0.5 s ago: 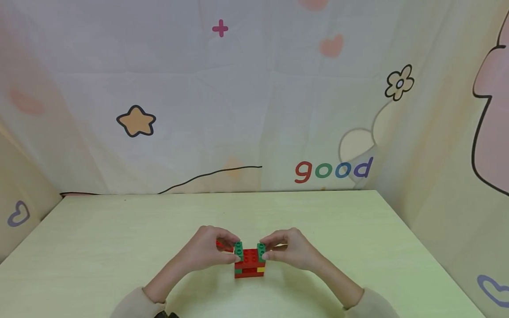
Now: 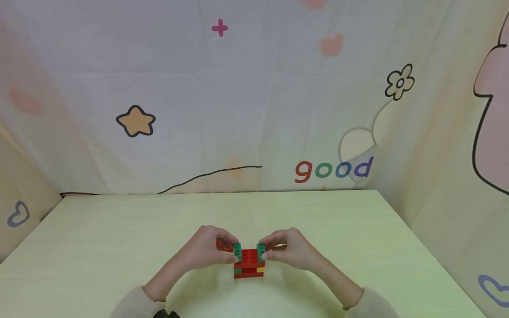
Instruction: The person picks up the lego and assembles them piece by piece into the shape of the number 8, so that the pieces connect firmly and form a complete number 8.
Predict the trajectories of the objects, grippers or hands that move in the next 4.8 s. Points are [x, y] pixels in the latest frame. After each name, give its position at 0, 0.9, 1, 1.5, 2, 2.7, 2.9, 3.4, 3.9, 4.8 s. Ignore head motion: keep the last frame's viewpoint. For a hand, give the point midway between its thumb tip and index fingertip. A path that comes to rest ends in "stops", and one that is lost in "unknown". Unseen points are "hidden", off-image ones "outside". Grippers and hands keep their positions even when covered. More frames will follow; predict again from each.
left hand: [242, 246] [243, 248] [243, 248] [243, 248] [242, 246] [227, 236] [226, 233] [223, 232] stops

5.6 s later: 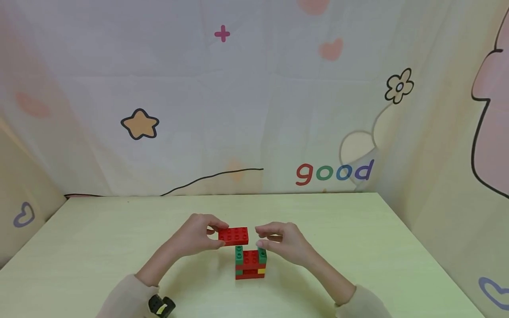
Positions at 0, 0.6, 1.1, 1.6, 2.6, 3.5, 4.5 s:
flat red lego plate: [234, 236] [247, 237] [251, 243] [251, 245] [251, 247] [250, 247] hidden
left hand: [232, 231] [244, 232] [247, 237] [246, 239] [245, 242] [245, 243] unknown

